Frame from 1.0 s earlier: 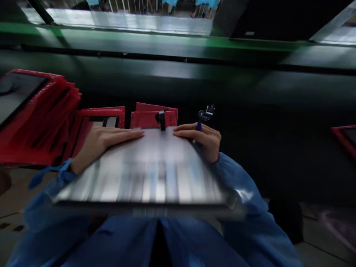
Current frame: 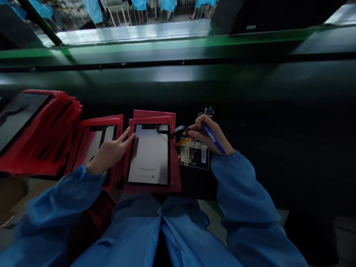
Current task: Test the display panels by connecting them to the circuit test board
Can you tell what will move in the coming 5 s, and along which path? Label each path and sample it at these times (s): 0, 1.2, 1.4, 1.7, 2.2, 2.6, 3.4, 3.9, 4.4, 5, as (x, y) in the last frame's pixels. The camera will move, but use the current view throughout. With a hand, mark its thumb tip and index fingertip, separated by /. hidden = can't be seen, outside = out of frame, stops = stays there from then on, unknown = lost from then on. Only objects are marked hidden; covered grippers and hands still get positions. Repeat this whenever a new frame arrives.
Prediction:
display panel with black flex cable: (150, 154) (150, 154) (150, 154) (147, 153) (101, 153) (95, 147) stops
red bubble-wrap sleeve: (152, 156) (152, 156) (152, 156) (148, 155) (103, 154) (95, 148) stops
blue pen: (214, 138) (194, 152) (193, 152) (192, 151) (192, 151) (203, 167) (165, 171) (176, 163) (176, 144) (182, 144)
orange test ribbon cable: (184, 141) (174, 145) (173, 145) (172, 144) (169, 143) (160, 141) (160, 141) (148, 147) (156, 143) (164, 140)
left hand: (126, 143)/(136, 135) (139, 142)/(139, 144) (129, 150)/(127, 153) (126, 147)/(126, 153) (84, 148)/(83, 147) (69, 140)/(71, 133) (149, 130)/(151, 135) (149, 130)/(152, 131) (153, 129)/(153, 139) (158, 137)/(155, 142)
right hand: (186, 133)/(198, 129) (172, 141)/(184, 142) (173, 140)/(185, 141) (172, 140)/(184, 141) (172, 141)/(184, 142) (187, 142)/(187, 136) (145, 163)/(153, 170) (159, 149)/(162, 150) (158, 141)/(170, 139) (161, 136)/(172, 136)

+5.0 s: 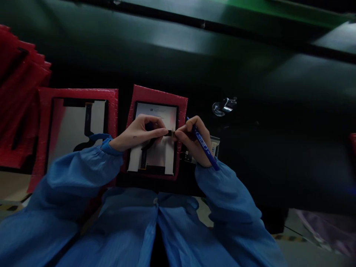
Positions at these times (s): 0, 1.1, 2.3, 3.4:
display panel with black flex cable: (154, 139) (153, 139) (154, 141) (113, 134)
blue pen: (204, 145) (196, 149) (164, 198) (237, 171)
left hand: (172, 133)/(164, 137) (172, 137)/(166, 140) (128, 159)/(132, 168) (87, 99)/(104, 100)
right hand: (175, 131)/(189, 132) (171, 133)/(186, 136) (147, 181)/(157, 156) (224, 146)/(218, 141)

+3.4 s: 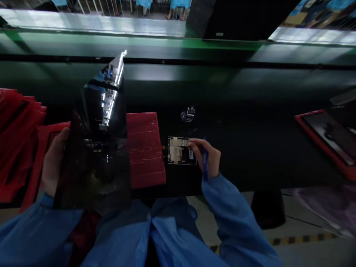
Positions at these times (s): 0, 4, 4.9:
display panel with black flex cable: (96, 148) (151, 145) (155, 145)
blue pen: (205, 163) (163, 111) (172, 102)
left hand: (74, 126)/(87, 125) (132, 138)/(133, 142) (131, 136)/(134, 136)
right hand: (190, 145)/(187, 142) (151, 123)/(153, 91) (162, 97)/(160, 88)

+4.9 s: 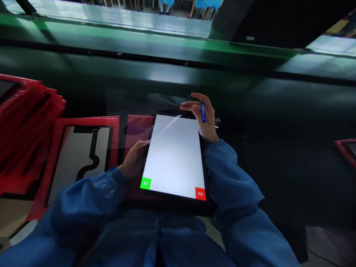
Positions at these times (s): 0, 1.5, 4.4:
display panel with black flex cable: (175, 156) (174, 156) (164, 138)
blue pen: (203, 112) (203, 112) (217, 158)
right hand: (194, 106)/(189, 93) (193, 107)/(190, 97) (188, 150)/(191, 148)

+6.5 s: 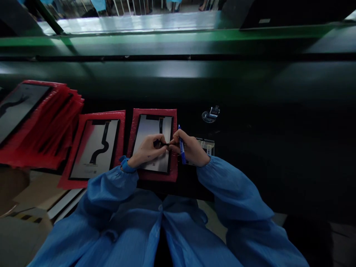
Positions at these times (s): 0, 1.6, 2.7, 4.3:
display panel with black flex cable: (153, 144) (88, 151) (93, 153) (88, 142)
red bubble-wrap sleeve: (154, 145) (95, 153) (95, 155) (89, 143)
blue pen: (182, 145) (159, 160) (177, 174) (108, 158)
left hand: (168, 147)/(166, 148) (74, 146)/(75, 148) outside (68, 152)/(64, 153)
right hand: (169, 146)/(177, 143) (144, 159)/(146, 137) (162, 161)/(160, 158) (107, 169)/(101, 148)

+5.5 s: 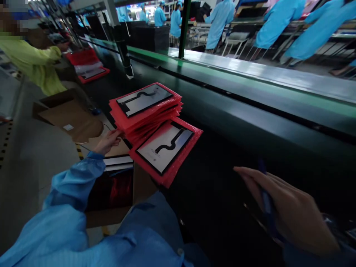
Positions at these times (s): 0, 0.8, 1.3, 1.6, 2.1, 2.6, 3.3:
blue pen: (267, 202) (220, 173) (215, 141) (173, 129) (173, 113) (198, 126) outside
stack of panels in red sleeves: (146, 106) (146, 106) (145, 106) (148, 111) (149, 110) (168, 127) (232, 218)
left hand: (125, 130)/(122, 134) (128, 129)/(124, 132) (128, 121)/(128, 126) (150, 131)/(144, 136) (136, 142)/(142, 142) (135, 121)/(143, 124) (186, 184)/(189, 191)
right hand: (247, 183)/(233, 171) (203, 160)/(200, 162) (197, 147)/(186, 140) (166, 118)/(168, 132) (160, 112)/(161, 118) (183, 133)/(183, 136) outside/(240, 233)

